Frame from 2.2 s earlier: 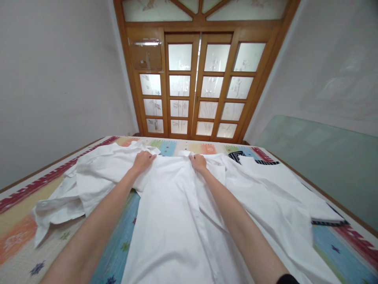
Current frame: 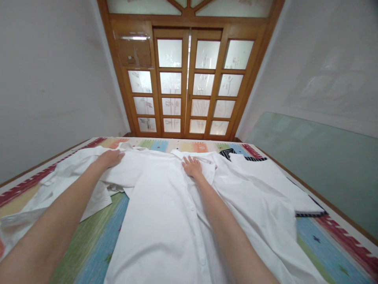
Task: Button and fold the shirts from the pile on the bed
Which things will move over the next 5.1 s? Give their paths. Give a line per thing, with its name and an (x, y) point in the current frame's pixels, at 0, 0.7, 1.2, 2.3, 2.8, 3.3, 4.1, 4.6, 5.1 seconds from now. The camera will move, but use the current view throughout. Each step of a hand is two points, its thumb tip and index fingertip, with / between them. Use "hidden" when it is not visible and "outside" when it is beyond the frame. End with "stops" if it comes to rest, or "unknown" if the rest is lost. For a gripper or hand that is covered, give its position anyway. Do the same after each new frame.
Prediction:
white long-sleeved button-up shirt: (190, 207) (191, 211) (192, 211) (196, 230) (191, 226) (190, 247) (188, 231) (190, 227) (192, 235)
left hand: (123, 155)/(119, 156) (112, 151)/(101, 154) (82, 143)/(78, 145) outside unknown
right hand: (183, 163)/(184, 158) (181, 167)/(185, 162) (182, 169)/(186, 163) (180, 194)/(179, 180) (181, 192)/(180, 181) (185, 255)/(182, 224) (192, 278)/(184, 243) (261, 199)/(263, 186) (240, 200)/(238, 201)

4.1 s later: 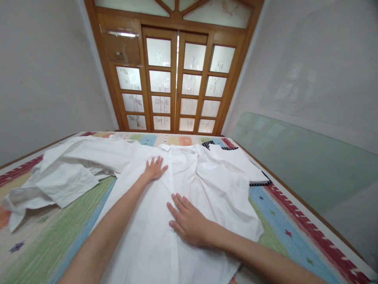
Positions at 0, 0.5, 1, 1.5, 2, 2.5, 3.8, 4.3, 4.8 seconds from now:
white long-sleeved button-up shirt: (171, 201) (174, 201) (173, 202) (173, 202) (172, 205) stops
left hand: (167, 166)/(163, 159) (164, 166)/(163, 160) (171, 162)/(174, 159) (178, 167)/(179, 167) (171, 164)/(166, 161) (163, 161)/(158, 159) (171, 166)/(169, 162) (168, 170)/(172, 163) (165, 166)/(169, 164)
right hand: (171, 225)/(166, 206) (228, 175)/(231, 166) (208, 172)/(208, 174) (188, 216)/(186, 202) (213, 257)/(210, 240) (219, 246)/(224, 247) (248, 232)/(252, 230) (236, 227)/(228, 218) (200, 245)/(201, 249)

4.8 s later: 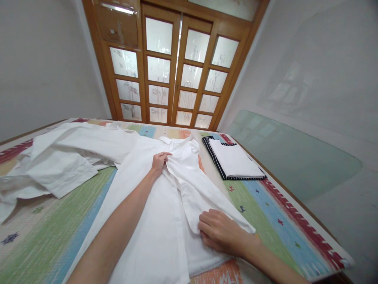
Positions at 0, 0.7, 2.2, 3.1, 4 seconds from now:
white long-sleeved button-up shirt: (177, 199) (169, 196) (160, 191) (168, 190) (171, 191)
left hand: (168, 158)/(171, 156) (164, 163)/(166, 161) (155, 153)/(156, 154) (163, 158)/(165, 155) (175, 164)/(175, 158)
right hand: (204, 233)/(205, 237) (199, 163)/(201, 168) (172, 150)/(177, 150) (207, 142)/(205, 132) (227, 142)/(225, 142)

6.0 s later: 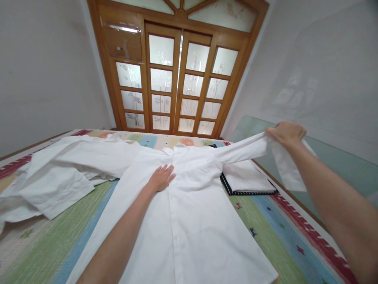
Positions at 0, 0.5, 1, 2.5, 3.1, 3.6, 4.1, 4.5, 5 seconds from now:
white long-sleeved button-up shirt: (172, 207) (172, 207) (173, 207) (176, 216) (174, 221) (172, 212) (172, 211) (173, 210) (173, 201)
right hand: (269, 131)/(276, 131) (244, 156)/(243, 159) (209, 183)/(209, 183) (260, 258)/(244, 228) outside/(247, 240) (273, 174)/(277, 167) unknown

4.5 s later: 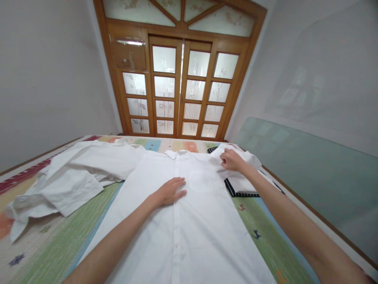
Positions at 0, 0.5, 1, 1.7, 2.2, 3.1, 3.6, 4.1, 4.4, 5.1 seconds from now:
white long-sleeved button-up shirt: (177, 211) (176, 203) (176, 195) (176, 194) (176, 195) (176, 199) (176, 201) (177, 199) (177, 199) (177, 196)
left hand: (185, 192)/(186, 184) (167, 162)/(168, 158) (172, 154)/(175, 155) (172, 154)/(175, 152) (169, 153)/(172, 154) (168, 160)/(167, 157) (173, 163)/(175, 160) (177, 159)/(177, 157) stops
right hand: (225, 162)/(225, 164) (195, 149)/(197, 154) (183, 149)/(181, 149) (185, 155)/(182, 154) (184, 153)/(182, 154) (180, 161)/(182, 157) (175, 165)/(177, 165) (178, 164)/(176, 165) (179, 161)/(177, 166) (186, 151)/(187, 154)

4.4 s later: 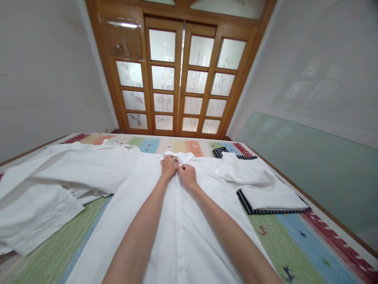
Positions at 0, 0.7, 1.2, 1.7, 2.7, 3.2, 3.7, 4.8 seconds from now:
right hand: (181, 166)/(178, 171) (188, 152)/(190, 156) (188, 152)/(188, 152) (180, 154)/(183, 153) (179, 160)/(180, 162) (180, 160)/(179, 160) stops

